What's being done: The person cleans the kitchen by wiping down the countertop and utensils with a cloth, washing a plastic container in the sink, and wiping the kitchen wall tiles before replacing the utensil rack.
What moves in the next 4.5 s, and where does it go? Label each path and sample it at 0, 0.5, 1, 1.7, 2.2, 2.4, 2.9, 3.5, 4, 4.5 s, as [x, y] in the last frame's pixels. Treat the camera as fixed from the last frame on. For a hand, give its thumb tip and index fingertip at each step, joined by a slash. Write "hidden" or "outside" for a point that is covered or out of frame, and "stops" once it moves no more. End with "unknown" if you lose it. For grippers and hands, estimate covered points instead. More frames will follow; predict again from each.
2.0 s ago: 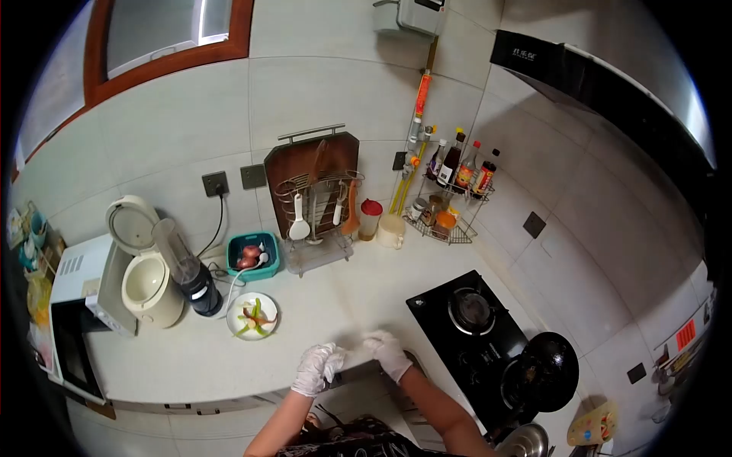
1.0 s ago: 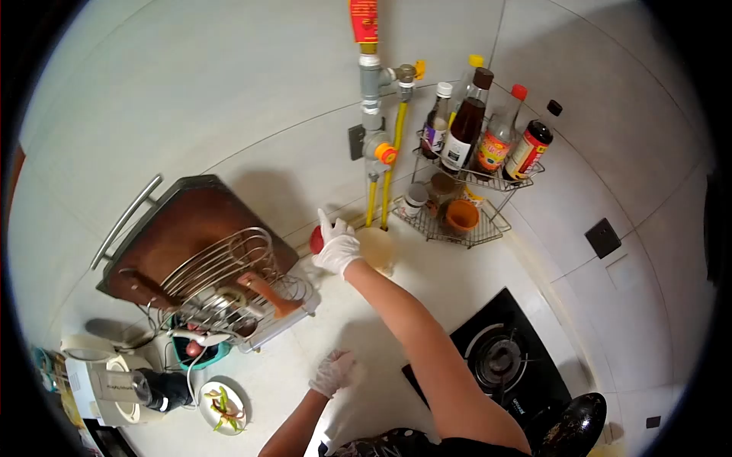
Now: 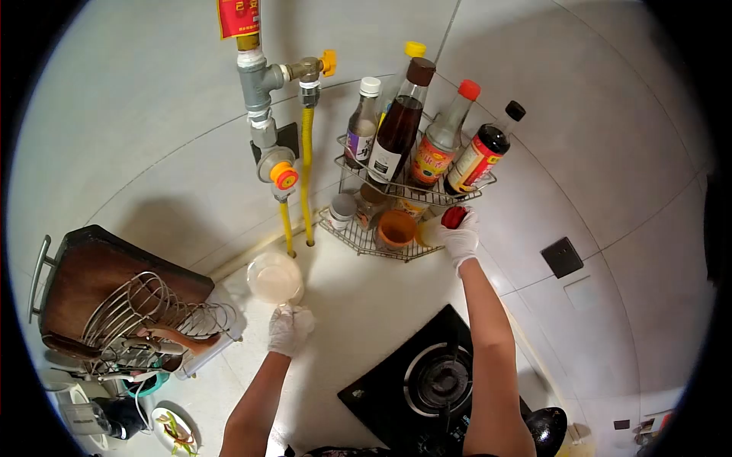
white cleaning cloth: [303, 323] [278, 308] [320, 359] [272, 434] outside [237, 447] [114, 284] [103, 320] [95, 318] [120, 302]
cream plastic cup: [276, 280] [247, 273] [246, 283] stops
left hand: [291, 305]/[297, 309] [270, 292]/[269, 290] [317, 360]/[321, 356] [241, 448]/[244, 442] [207, 453]/[217, 449] [217, 447]/[229, 446] [177, 453]/[180, 433] outside/[184, 447] [187, 456]/[192, 444] outside/[192, 450]
right hand: [442, 223]/[462, 209] [432, 206]/[444, 198] [339, 365]/[337, 348] [294, 398]/[298, 391] outside [235, 453]/[229, 441] [136, 328]/[130, 302] [114, 329]/[103, 324] [96, 335]/[98, 321] [115, 315]/[137, 305]

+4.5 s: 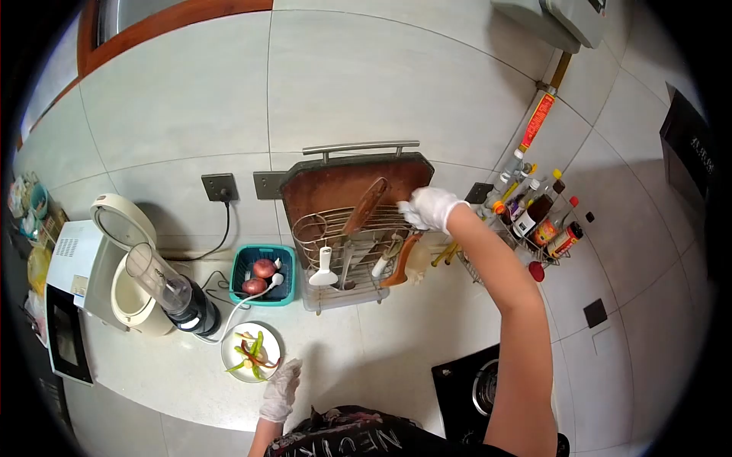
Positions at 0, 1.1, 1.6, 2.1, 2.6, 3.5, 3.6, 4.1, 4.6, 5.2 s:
white cleaning cloth: [413, 210] [290, 224] [289, 236] [388, 300] [322, 310] [419, 227] [417, 235] hidden hidden [352, 335]
wire utensil rack with cutting board: [352, 228] [352, 228] [352, 228] [352, 228] [352, 228] [355, 230] [358, 227] [425, 277] [489, 310] [483, 314]
translucent plastic drip tray: [345, 296] [345, 296] [345, 296] [345, 296] [345, 296] [349, 296] [347, 297] [371, 328] [419, 337] [434, 325]
left hand: [295, 373]/[298, 365] [296, 371]/[303, 365] [287, 377]/[296, 371] [281, 378]/[290, 373] [281, 387]/[288, 384] [308, 304]/[307, 305] [311, 305]/[309, 305] [354, 339]/[356, 333] [396, 377]/[402, 370] [282, 382]/[289, 378]
right hand: [405, 214]/[420, 219] [302, 241]/[294, 222] [294, 241]/[294, 236] [381, 307]/[381, 303] [313, 322]/[313, 320] [419, 218]/[411, 223] [417, 229]/[413, 233] [494, 283]/[488, 282] [555, 306]/[548, 309] [353, 354]/[353, 336]

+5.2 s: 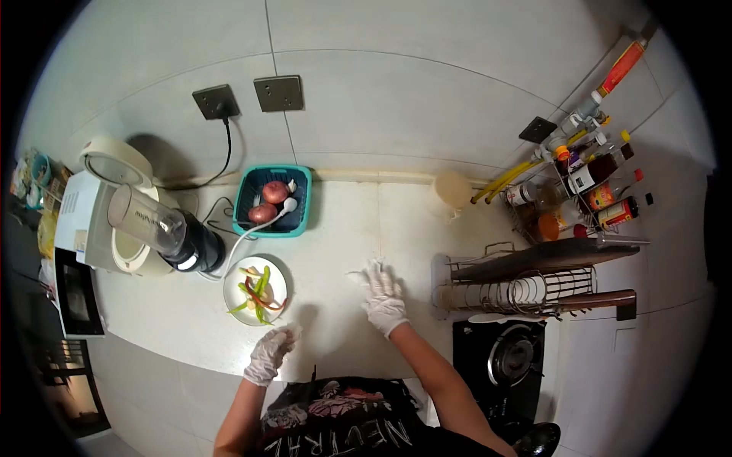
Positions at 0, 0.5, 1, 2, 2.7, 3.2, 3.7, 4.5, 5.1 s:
white cleaning cloth: [371, 278] [386, 195] [361, 201] hidden [389, 181] [402, 198] [386, 249] [303, 354] [461, 319]
teal basket of onions: [272, 201] [272, 201] [272, 201] [250, 221] [251, 214] [249, 200] stops
left hand: [282, 334]/[292, 328] [264, 335]/[275, 333] [285, 289]/[285, 281] [249, 257]/[249, 250] [253, 246]/[255, 242] [251, 229]/[253, 226] [272, 247]/[278, 251] [289, 331]/[292, 324] [433, 286]/[433, 286]
right hand: [369, 300]/[371, 279] [363, 201]/[369, 196] [345, 216]/[345, 203] [272, 222]/[267, 211] [377, 183]/[375, 177] [382, 206]/[385, 196] [376, 260]/[375, 246] [317, 359]/[310, 346] [471, 318]/[466, 307]

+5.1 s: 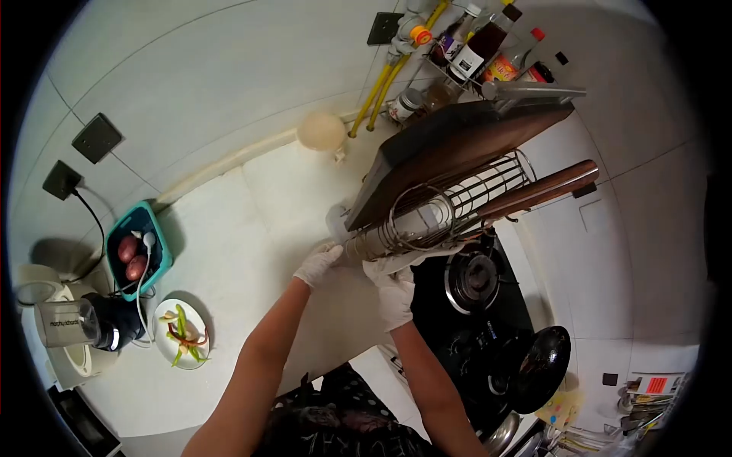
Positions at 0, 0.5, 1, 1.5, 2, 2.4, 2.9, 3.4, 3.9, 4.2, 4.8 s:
white cleaning cloth: [382, 270] [377, 265] [378, 260] [316, 305] [305, 299] [396, 263] [327, 357] [388, 447] outside outside outside
wire utensil rack with cutting board: [452, 189] [446, 190] [437, 185] [446, 181] stops
translucent plastic drip tray: [349, 232] [350, 235] [312, 253] [212, 277] [207, 314] [227, 318] [248, 340] [417, 448] outside outside outside
left hand: [339, 246]/[343, 244] [339, 243]/[344, 247] [285, 265]/[288, 267] [182, 313]/[188, 313] [169, 358]/[174, 348] [174, 357]/[183, 347] [185, 360]/[190, 351] [342, 435]/[346, 435] outside outside outside
right hand: [394, 264]/[382, 254] [380, 247]/[380, 244] [380, 243]/[383, 244] [308, 303]/[324, 285] [313, 291]/[312, 284] [389, 259]/[399, 251] [322, 352]/[325, 334] [377, 449]/[383, 441] outside outside outside

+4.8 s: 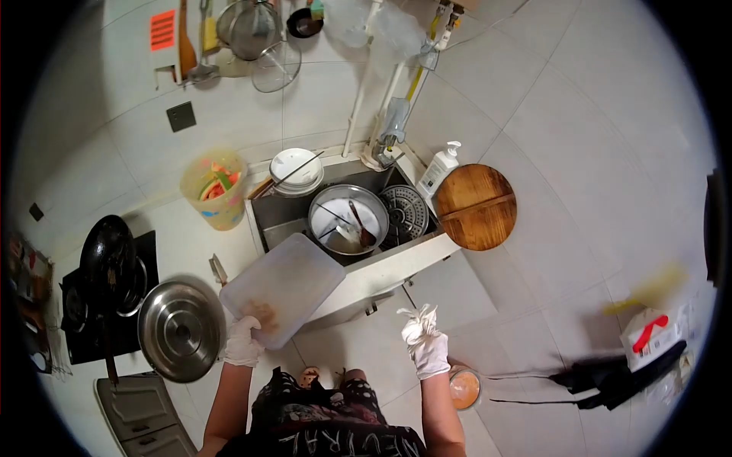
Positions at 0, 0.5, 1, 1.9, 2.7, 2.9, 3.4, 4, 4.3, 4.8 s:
white cleaning cloth: [419, 322] [382, 216] [361, 209] [339, 219] [355, 219] [364, 217] [362, 220] [338, 211] [329, 230] [344, 217]
translucent plastic drip tray: [282, 290] [334, 227] [340, 223] [333, 229] [358, 218] [346, 212] [332, 222] stops
left hand: [256, 324]/[256, 298] [323, 247]/[316, 232] [327, 230]/[325, 227] [325, 235]/[319, 233] [363, 241]/[359, 234] [319, 206]/[324, 207] [318, 223]/[319, 225] [306, 218]/[315, 226] [307, 219]/[316, 227] [314, 217]/[320, 224]
right hand: [429, 320]/[423, 312] [381, 214]/[384, 207] [359, 213]/[356, 209] [337, 219]/[336, 217] [357, 228]/[351, 222] [372, 223]/[358, 214] [364, 223]/[364, 222] [339, 216]/[333, 209] [337, 233]/[329, 230] [345, 223]/[339, 219]

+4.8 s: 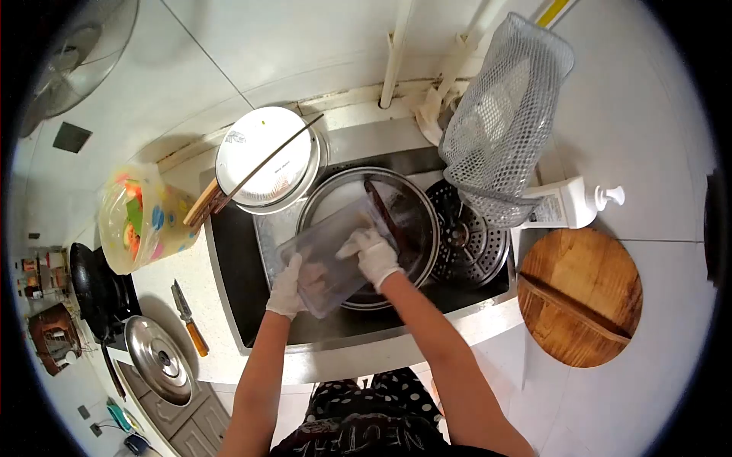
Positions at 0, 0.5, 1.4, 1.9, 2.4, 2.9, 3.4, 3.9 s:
white cleaning cloth: [356, 243] [392, 232] [387, 249] [412, 234] [468, 244] [397, 276] [366, 230] [411, 249]
translucent plastic drip tray: [335, 256] [358, 252] [370, 254] [354, 266] [397, 229] [375, 242] [396, 234] [339, 244]
left hand: [293, 254]/[310, 254] [297, 255]/[324, 255] [314, 257]/[339, 259] [310, 271]/[325, 269] [367, 240]/[346, 225] [330, 241]/[350, 238] [328, 213]/[356, 215] [272, 247]/[297, 249]
right hand: [355, 256]/[346, 247] [481, 166]/[493, 150] [376, 268]/[370, 254] [414, 233]/[408, 230] [454, 239]/[454, 244] [393, 277]/[391, 256] [369, 268]/[356, 250] [411, 243]/[407, 239]

